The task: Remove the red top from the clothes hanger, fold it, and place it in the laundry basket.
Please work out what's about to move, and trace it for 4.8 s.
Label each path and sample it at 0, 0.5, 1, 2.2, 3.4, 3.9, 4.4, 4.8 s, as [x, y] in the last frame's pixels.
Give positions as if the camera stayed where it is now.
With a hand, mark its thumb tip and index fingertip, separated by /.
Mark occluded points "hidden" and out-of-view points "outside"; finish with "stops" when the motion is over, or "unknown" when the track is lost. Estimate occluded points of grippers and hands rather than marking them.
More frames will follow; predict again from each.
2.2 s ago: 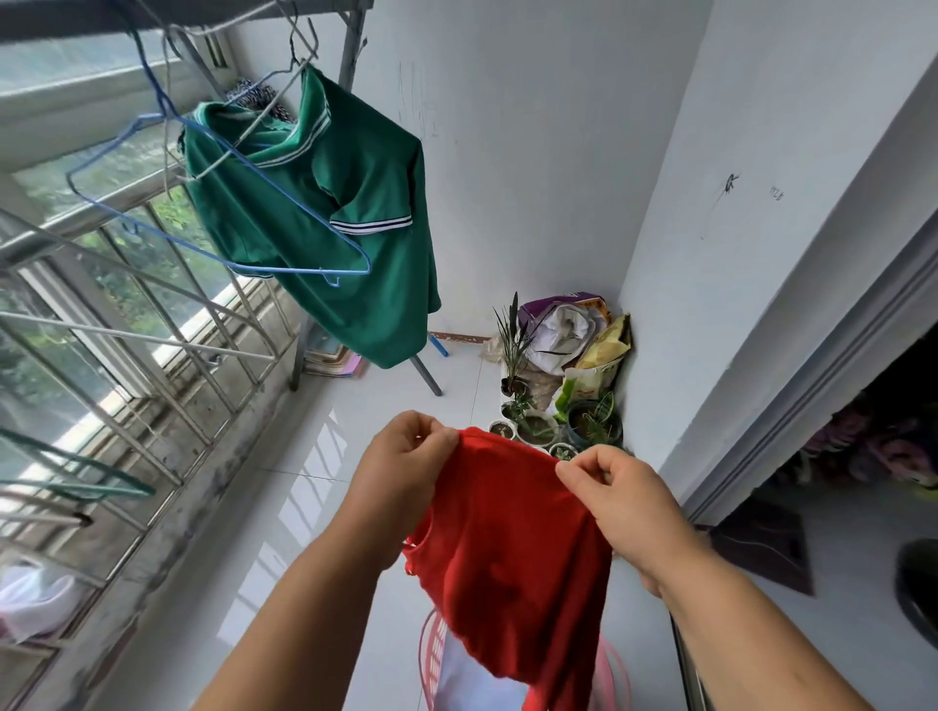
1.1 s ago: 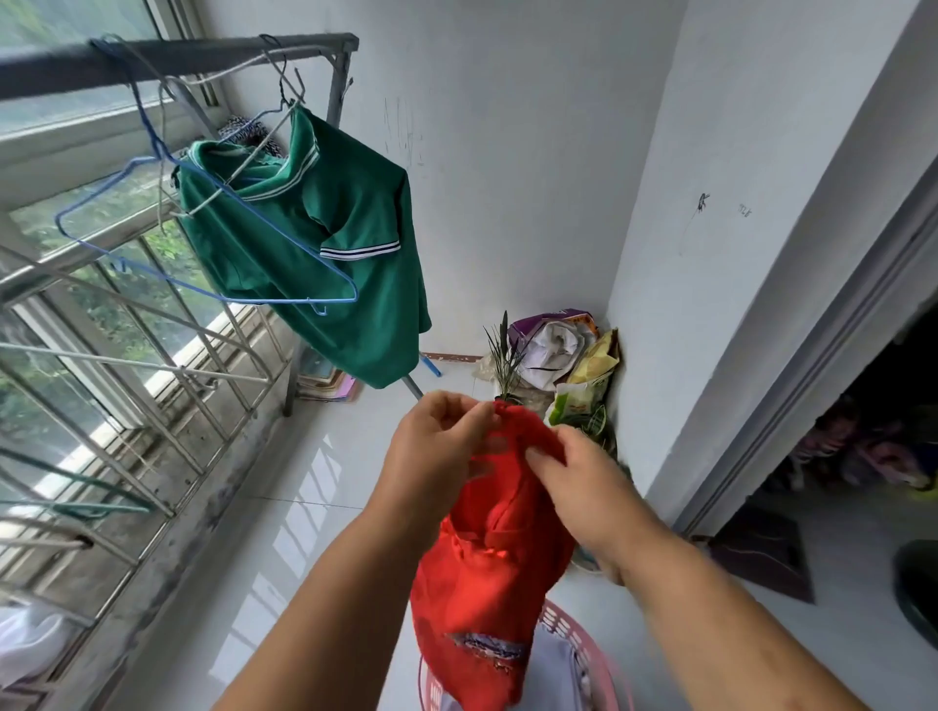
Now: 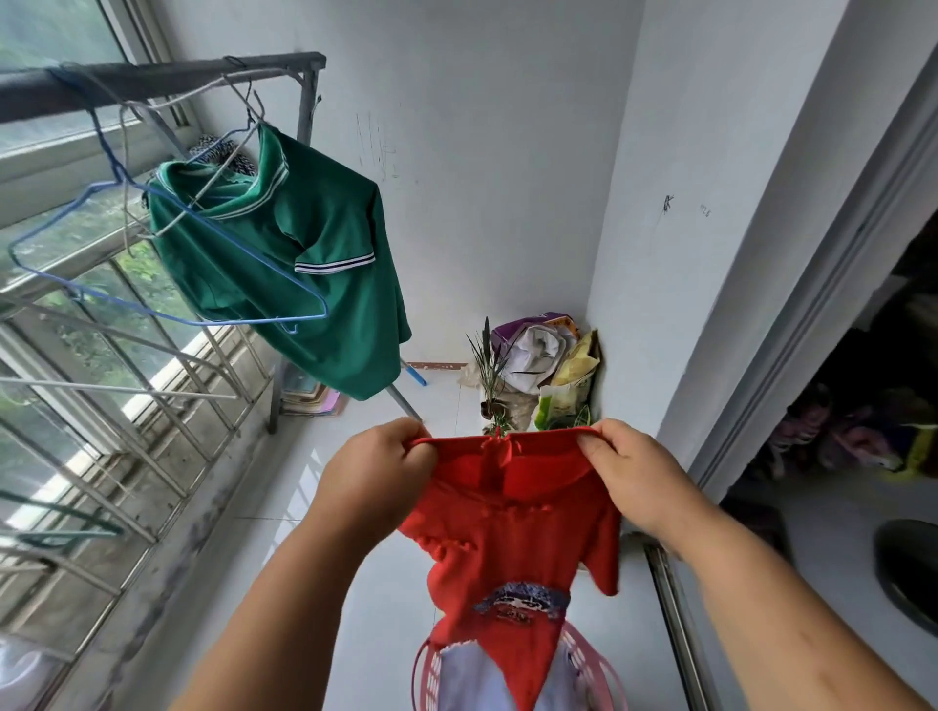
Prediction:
red top: [513, 542] [500, 569] [514, 570] [510, 557] [527, 552] [490, 551] [497, 542] [503, 539]
left hand: [418, 447]/[430, 458] [415, 457]/[394, 479] [432, 502]/[412, 489] [509, 471]/[494, 453] [477, 438]/[473, 442] [359, 388]/[362, 403] [411, 436]/[402, 423] [407, 405]/[399, 428]
right hand: [576, 427]/[568, 449] [551, 535]/[559, 506] [573, 448]/[573, 457] [505, 444]/[509, 436] [543, 433]/[535, 457] [558, 506]/[567, 469] [607, 417]/[596, 433] [603, 408]/[594, 430]

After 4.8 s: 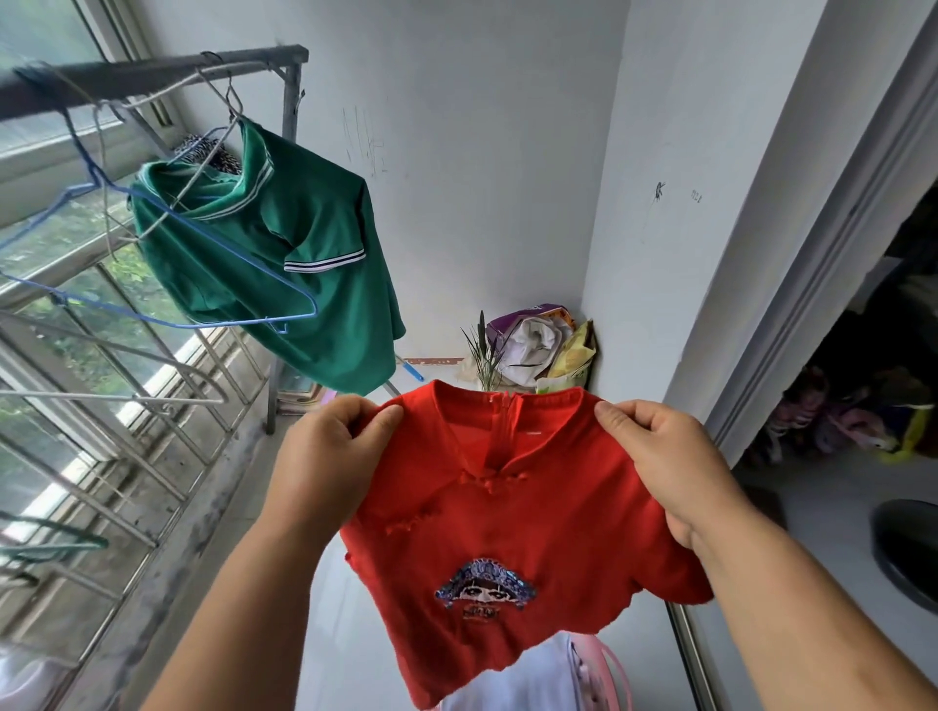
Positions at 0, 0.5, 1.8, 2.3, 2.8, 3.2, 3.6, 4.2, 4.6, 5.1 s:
red top: [498, 535] [516, 542] [511, 525] [517, 517] [507, 519] [513, 538] [517, 532] [503, 527] [517, 510] [499, 508]
left hand: [398, 404]/[391, 427] [432, 401]/[432, 444] [448, 409]/[442, 445] [479, 403]/[478, 463] [410, 388]/[422, 425] [484, 481]/[468, 463] [477, 438]/[471, 443] [497, 409]/[482, 467] [481, 426]/[503, 439] [485, 402]/[498, 432]
right hand: [596, 400]/[588, 422] [587, 390]/[577, 412] [545, 409]/[550, 438] [524, 389]/[524, 425] [507, 435]/[520, 436] [541, 410]/[539, 426] [544, 408]/[543, 433] [498, 404]/[507, 423] [495, 404]/[502, 411] [478, 408]/[478, 414]

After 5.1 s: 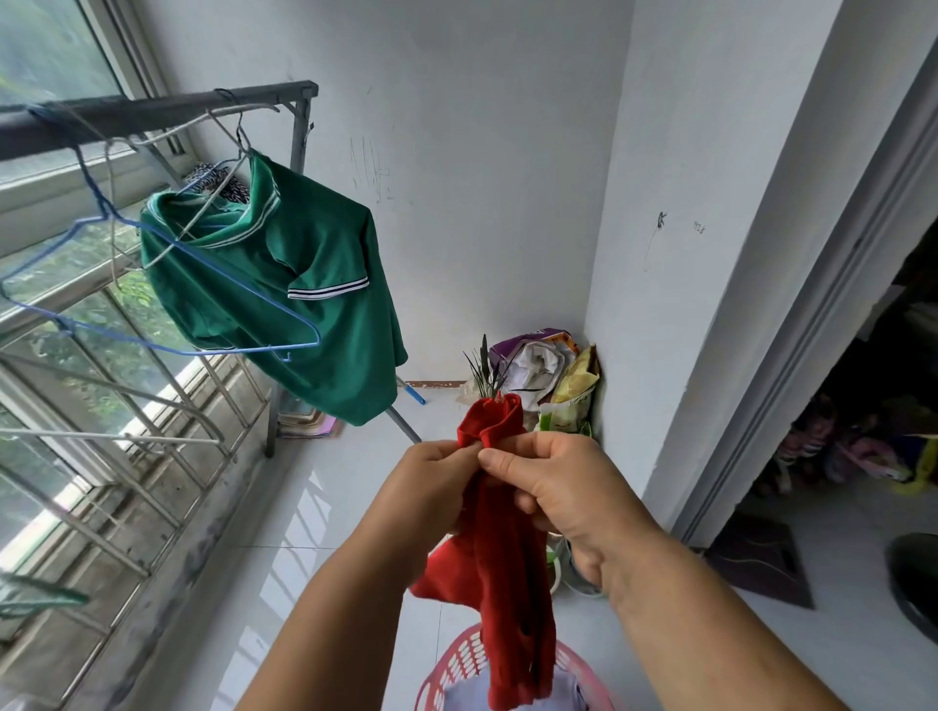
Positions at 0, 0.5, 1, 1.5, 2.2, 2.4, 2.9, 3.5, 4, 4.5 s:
red top: [501, 557] [494, 561] [484, 551] [524, 526] [531, 528] [534, 531] [557, 548] [563, 553] [543, 645] [551, 593]
left hand: [487, 442]/[501, 473] [492, 470]/[511, 471] [483, 446]/[504, 439] [418, 471]/[431, 474] [494, 485]/[479, 464] [495, 481]/[471, 466] [505, 495]/[477, 484] [515, 532]/[491, 519] [502, 633]/[479, 613] [514, 563]/[490, 550]
right hand: [480, 450]/[480, 456] [513, 467]/[473, 454] [505, 476]/[489, 445] [538, 442]/[532, 413] [564, 426]/[557, 402] [568, 431]/[560, 404] [584, 461]/[576, 432] [593, 515]/[584, 479] [577, 630]/[567, 592] [597, 559]/[587, 519]

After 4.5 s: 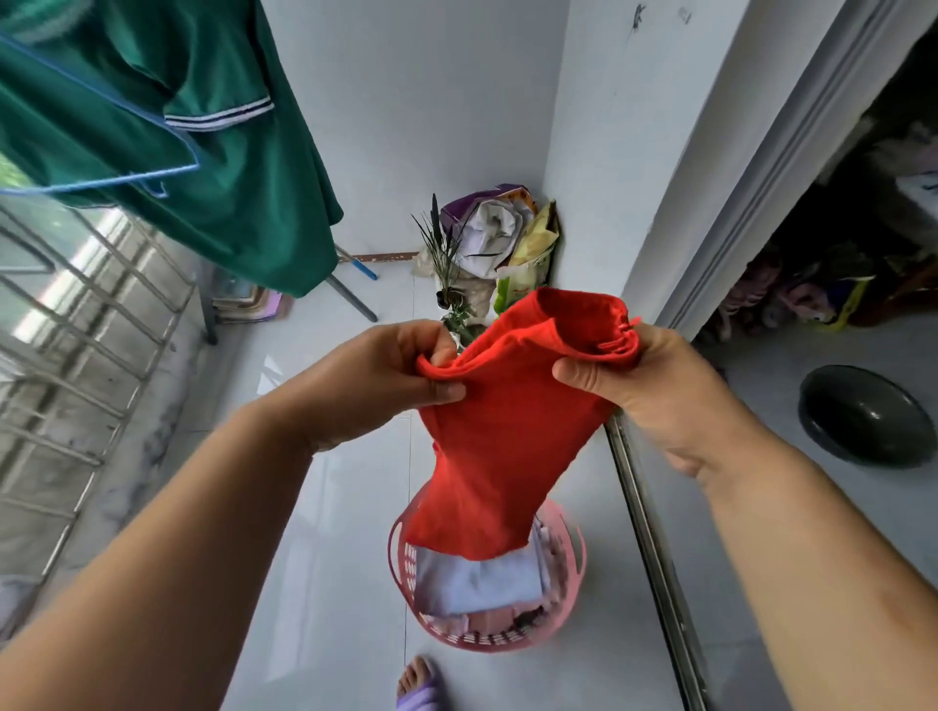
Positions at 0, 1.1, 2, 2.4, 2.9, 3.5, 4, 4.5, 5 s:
red top: [506, 418] [519, 612] [493, 562] [492, 568] [492, 584] [491, 571] [494, 575] [495, 582] [500, 587]
left hand: [465, 394]/[434, 380] outside/[472, 710] [468, 561]/[466, 562] [469, 517]/[468, 515] [468, 517]/[465, 523] [460, 529]/[459, 539] [466, 562]/[463, 561] [470, 638]/[462, 634] [480, 657]/[474, 667]
right hand: [558, 375]/[547, 339] outside/[536, 679] [509, 534]/[504, 533] [505, 509]/[503, 513] [506, 514]/[513, 522] [534, 572]/[532, 583] [518, 602]/[520, 613] [533, 625]/[546, 625] [542, 639]/[558, 639]

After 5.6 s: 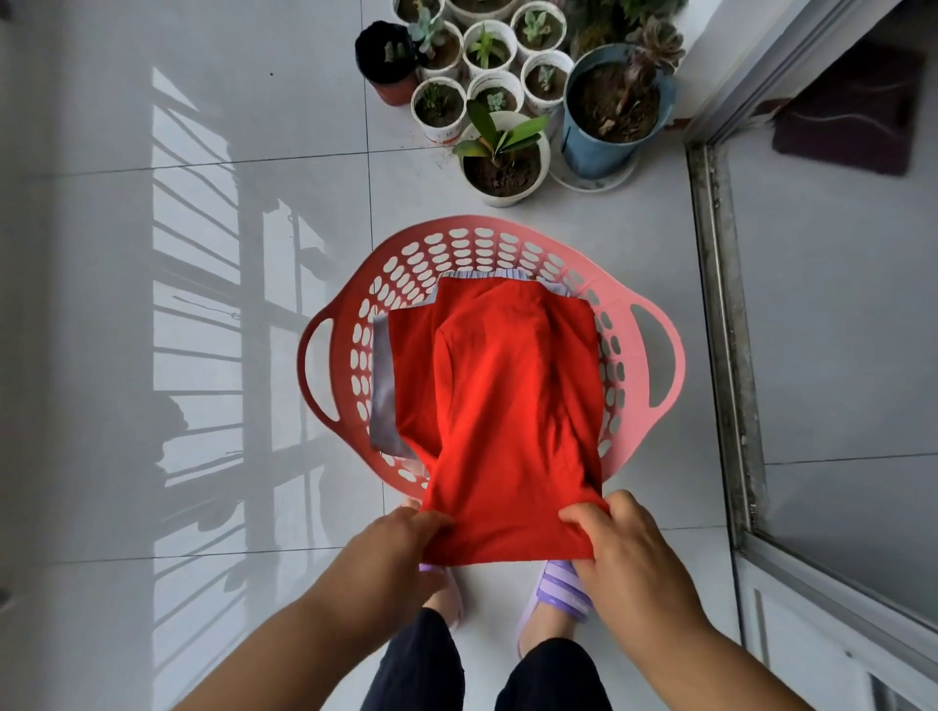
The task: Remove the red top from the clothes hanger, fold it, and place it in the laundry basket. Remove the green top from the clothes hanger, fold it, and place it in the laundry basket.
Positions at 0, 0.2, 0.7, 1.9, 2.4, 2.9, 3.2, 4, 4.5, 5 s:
red top: [506, 422] [502, 428] [489, 352] [480, 351] [480, 351] [480, 351] [480, 351] hidden hidden hidden
left hand: [453, 564]/[467, 513] [429, 558]/[440, 546] [429, 283]/[417, 278] [398, 388]/[401, 364] [184, 217]/[212, 220] unknown
right hand: [575, 574]/[554, 516] [568, 561]/[543, 523] [544, 293]/[562, 261] [537, 384]/[531, 378] [509, 263]/[492, 294] unknown

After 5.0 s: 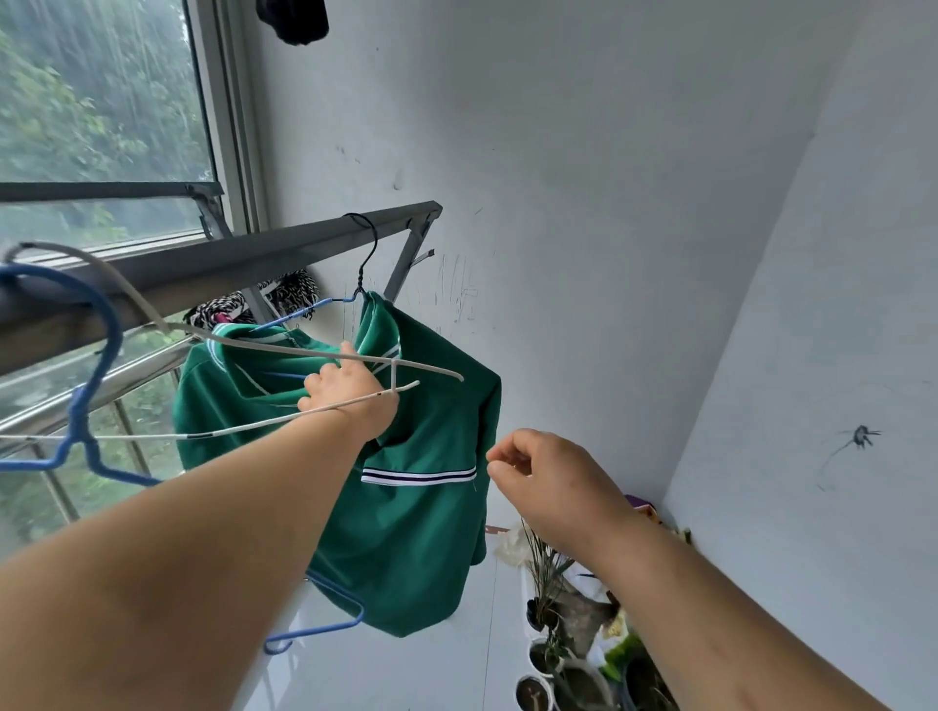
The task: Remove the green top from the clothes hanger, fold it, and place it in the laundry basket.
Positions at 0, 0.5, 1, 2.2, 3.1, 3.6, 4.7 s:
green polo top: [381, 466] [380, 462] [372, 458] [410, 467] [428, 432] [448, 459] [531, 639]
blue wire hanger with black hook: [344, 320] [345, 320] [342, 324] [395, 372] [388, 371] [388, 380] [355, 358]
left hand: [388, 392]/[343, 359] [382, 389]/[360, 373] [373, 424]/[338, 409] [382, 310]/[371, 311] [368, 329]/[379, 306] [361, 328]/[375, 308] [419, 430]/[432, 423]
right hand: [497, 453]/[489, 460] [479, 452]/[471, 459] [457, 438]/[453, 447] [474, 325]/[508, 283] [316, 473]/[324, 492] [427, 543]/[418, 516] [502, 522]/[509, 524]

